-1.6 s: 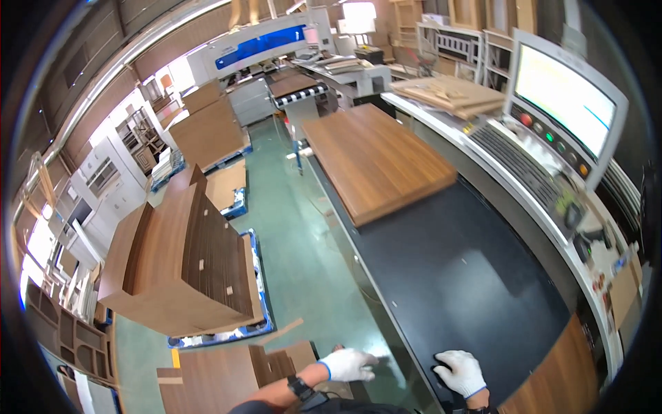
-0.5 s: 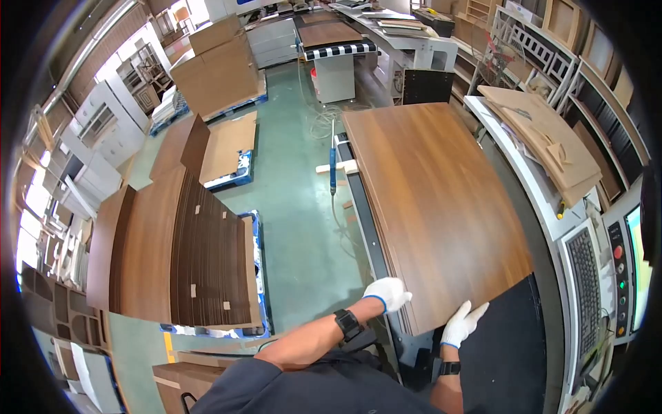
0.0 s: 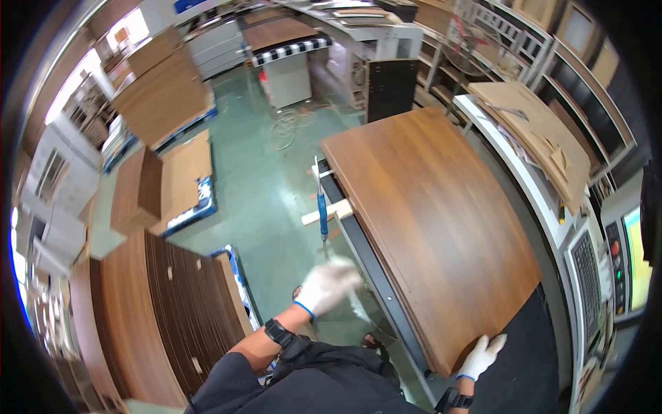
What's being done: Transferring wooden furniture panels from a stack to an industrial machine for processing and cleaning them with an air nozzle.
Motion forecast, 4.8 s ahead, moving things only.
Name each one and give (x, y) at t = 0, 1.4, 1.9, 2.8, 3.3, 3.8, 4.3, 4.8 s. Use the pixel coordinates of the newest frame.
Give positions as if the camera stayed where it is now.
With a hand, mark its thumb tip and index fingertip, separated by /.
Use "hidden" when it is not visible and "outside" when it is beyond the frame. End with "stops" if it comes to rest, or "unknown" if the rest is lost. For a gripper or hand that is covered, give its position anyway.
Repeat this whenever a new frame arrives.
blue air nozzle gun: (323, 210) (511, 381) (492, 160) (359, 240) hidden hidden hidden hidden
left hand: (359, 280)/(355, 272) (244, 277)/(247, 273) (262, 237)/(268, 238) (230, 181)/(231, 186) (201, 209)/(201, 211) (190, 178)/(192, 182) (184, 141)/(186, 142) (188, 111)/(189, 113)
right hand: (487, 339)/(504, 334) (499, 403)/(511, 400) (480, 157)/(489, 181) (336, 234)/(348, 233) (341, 236)/(351, 230) (270, 135)/(275, 136) (217, 64)/(219, 68) (222, 35)/(228, 36)

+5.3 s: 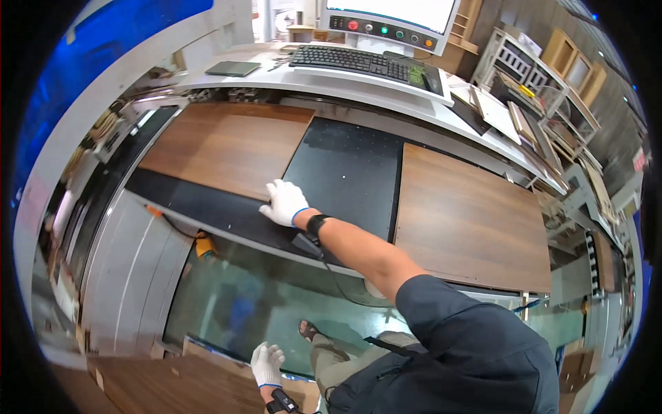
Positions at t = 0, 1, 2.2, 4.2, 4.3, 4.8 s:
brown wood-grain panel: (230, 147) (241, 187) (413, 188) stops
brown wood-grain panel: hidden hidden hidden (113, 381) (126, 335) (170, 188)
left hand: (262, 347)/(266, 343) (248, 277)/(255, 269) (330, 346)/(332, 345) unknown
right hand: (262, 208)/(271, 189) (289, 244)/(286, 249) (399, 324)/(377, 314) (96, 237)/(98, 243) (137, 207)/(138, 215) (275, 164)/(273, 159)

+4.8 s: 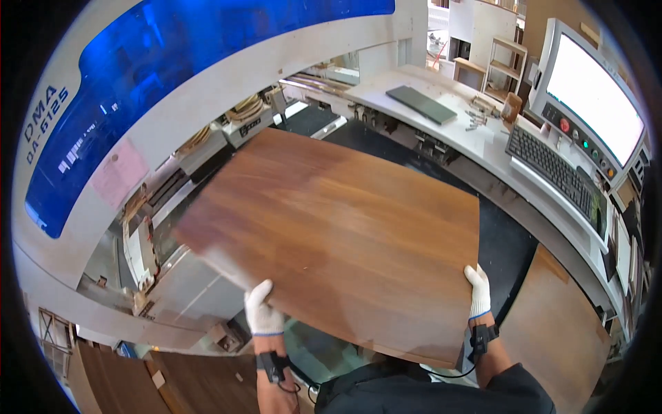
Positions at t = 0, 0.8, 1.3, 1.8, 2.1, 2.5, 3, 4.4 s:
brown wood-grain panel: (336, 240) (355, 179) (342, 153) (320, 145) (305, 147) (310, 148) (335, 151) hidden
left hand: (268, 286)/(262, 268) (326, 252)/(329, 220) (328, 221)/(331, 194) (299, 199)/(302, 175) (308, 198)/(310, 175) (310, 203)/(312, 179) (305, 203)/(308, 179) outside
right hand: (466, 269)/(460, 255) (377, 301)/(395, 273) (377, 263)/(391, 238) (337, 226)/(349, 205) (335, 215)/(343, 196) (364, 246)/(388, 228) (358, 243)/(382, 229) outside

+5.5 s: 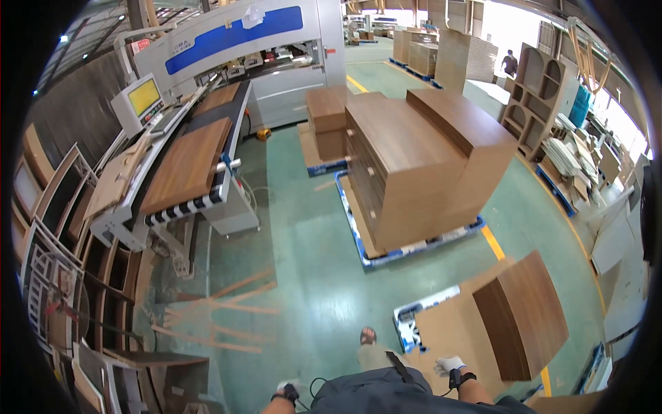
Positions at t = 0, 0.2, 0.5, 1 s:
left hand: (308, 383)/(304, 378) (293, 376)/(290, 375) (302, 282)/(300, 281) (294, 183)/(294, 187)
right hand: (441, 361)/(439, 365) (424, 309)/(427, 314) (358, 228)/(361, 232) (328, 147)/(330, 152)

